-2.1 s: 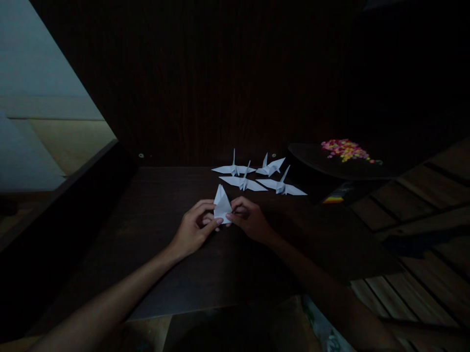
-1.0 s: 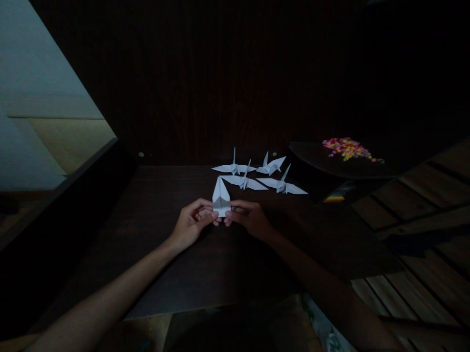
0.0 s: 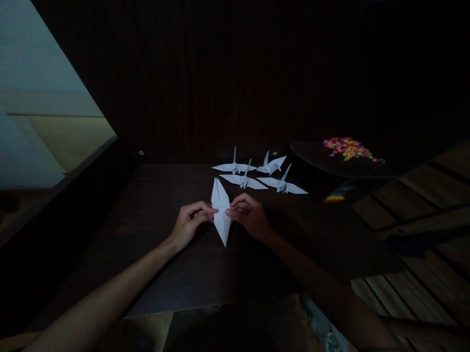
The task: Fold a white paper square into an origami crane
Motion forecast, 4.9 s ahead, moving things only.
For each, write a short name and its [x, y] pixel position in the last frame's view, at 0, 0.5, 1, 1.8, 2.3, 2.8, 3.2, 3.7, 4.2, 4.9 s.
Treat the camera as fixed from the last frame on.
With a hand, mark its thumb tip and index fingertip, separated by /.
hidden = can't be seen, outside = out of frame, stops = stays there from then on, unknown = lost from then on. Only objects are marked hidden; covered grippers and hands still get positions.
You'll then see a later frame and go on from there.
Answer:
left hand: [214, 214]/[216, 215] [223, 218]/[214, 215] [222, 217]/[208, 209] [223, 215]/[218, 219] [226, 219]/[222, 214] [221, 214]/[218, 199] [215, 212]/[221, 208] [216, 214]/[219, 206] [217, 217]/[220, 207] [224, 218]/[222, 208]
right hand: [227, 213]/[233, 209] [227, 213]/[239, 210] [226, 217]/[236, 208] [225, 215]/[238, 212] [227, 215]/[236, 208] [227, 215]/[228, 200] [230, 213]/[226, 211] [234, 218]/[229, 210] [230, 212]/[229, 213] [230, 206]/[232, 212]

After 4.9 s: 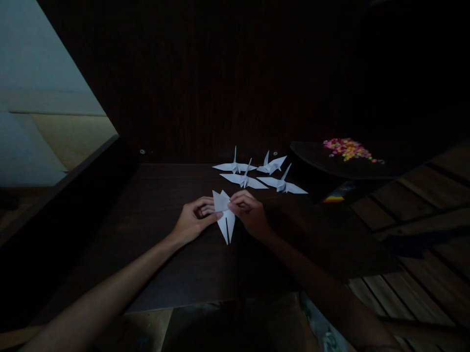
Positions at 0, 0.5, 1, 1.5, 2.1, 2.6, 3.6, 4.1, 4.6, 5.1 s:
partly folded white paper crane: [225, 213] [222, 212] [223, 210] [223, 212] [227, 226] [227, 223] [224, 216] [223, 216] [227, 209] [220, 206]
left hand: [224, 217]/[222, 206] [220, 209]/[218, 208] [221, 212]/[212, 197] [221, 211]/[213, 207] [227, 224]/[217, 208] [229, 220]/[224, 223] [225, 216]/[224, 220] [222, 213]/[218, 221] [225, 218]/[216, 194] [217, 207]/[211, 205]
right hand: [230, 205]/[232, 211] [226, 209]/[228, 207] [227, 207]/[231, 205] [226, 210]/[234, 204] [229, 203]/[233, 214] [227, 206]/[231, 214] [225, 213]/[227, 221] [225, 214]/[232, 224] [229, 207]/[233, 216] [233, 206]/[233, 195]

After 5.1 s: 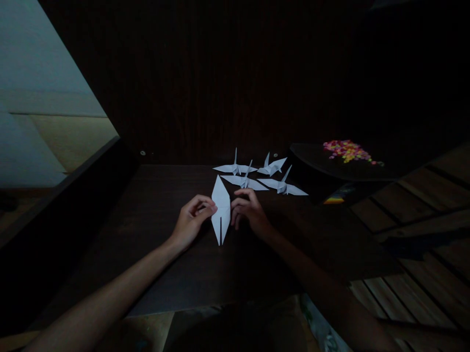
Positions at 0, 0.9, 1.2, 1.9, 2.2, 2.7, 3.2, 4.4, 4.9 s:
partly folded white paper crane: [221, 208] [225, 206] [222, 207] [224, 228] [223, 229] [221, 236] [220, 241] [218, 238] [217, 235]
left hand: [218, 208]/[212, 207] [219, 210]/[218, 213] [220, 212]/[221, 208] [226, 227]/[227, 226] [225, 228]/[228, 225] [230, 234]/[233, 229] [231, 233]/[226, 237] [228, 226]/[224, 231] [227, 223]/[225, 226]
right hand: [234, 208]/[234, 197] [231, 209]/[235, 212] [228, 212]/[232, 216] [237, 212]/[236, 205] [239, 213]/[235, 199] [235, 216]/[237, 207] [232, 220]/[234, 207] [233, 224]/[237, 224] [230, 216]/[231, 218]

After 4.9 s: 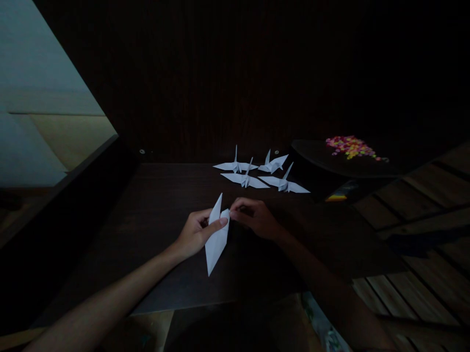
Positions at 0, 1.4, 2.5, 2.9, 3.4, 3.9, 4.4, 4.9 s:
left hand: [227, 221]/[225, 224] [226, 217]/[223, 222] [226, 216]/[221, 221] [228, 215]/[225, 221] [225, 217]/[223, 221] [226, 216]/[222, 220] [224, 214]/[221, 218] [223, 212]/[222, 215]
right hand: [230, 214]/[231, 217] [235, 209]/[232, 212] [229, 215]/[232, 222] [229, 218]/[233, 224] [227, 224]/[232, 228] [228, 225]/[234, 230] [225, 226]/[232, 236] [224, 222]/[233, 226]

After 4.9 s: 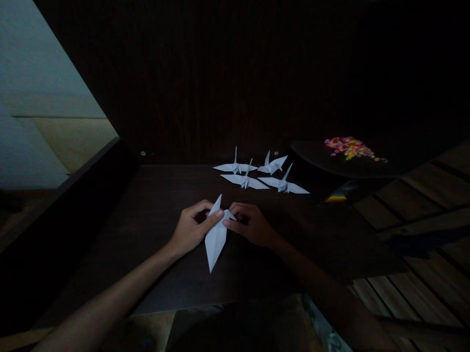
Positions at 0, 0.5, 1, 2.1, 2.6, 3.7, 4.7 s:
partly folded white paper crane: [217, 232] [221, 217] [221, 212] [222, 231] [225, 234] [226, 235] [226, 242]
left hand: [224, 213]/[222, 216] [222, 211]/[214, 204] [221, 215]/[216, 202] [222, 227]/[220, 217] [225, 230]/[219, 227] [225, 235]/[217, 244] [224, 248]/[220, 244]
right hand: [225, 223]/[233, 227] [230, 213]/[235, 219] [240, 212]/[242, 216] [228, 231]/[230, 223] [226, 234]/[227, 233] [229, 236]/[234, 241] [231, 246]/[232, 246]

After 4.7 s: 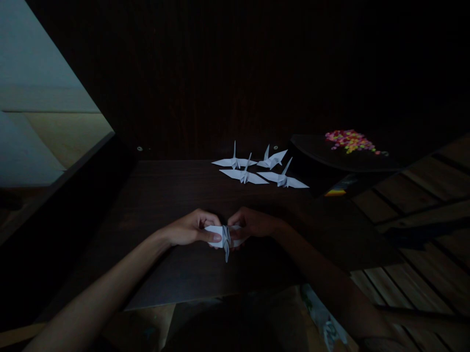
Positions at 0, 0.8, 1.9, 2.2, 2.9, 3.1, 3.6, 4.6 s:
left hand: [223, 243]/[219, 238] [221, 244]/[216, 239] [220, 249]/[220, 254] [220, 251]/[220, 256] [217, 251]/[218, 256] [218, 251]/[218, 255] [220, 246]/[218, 251] [223, 228]/[218, 236]
right hand: [230, 240]/[231, 241] [234, 241]/[235, 239] [239, 241]/[234, 244] [239, 243]/[235, 246] [243, 243]/[237, 246] [241, 243]/[237, 245] [239, 239]/[235, 242] [233, 224]/[237, 231]

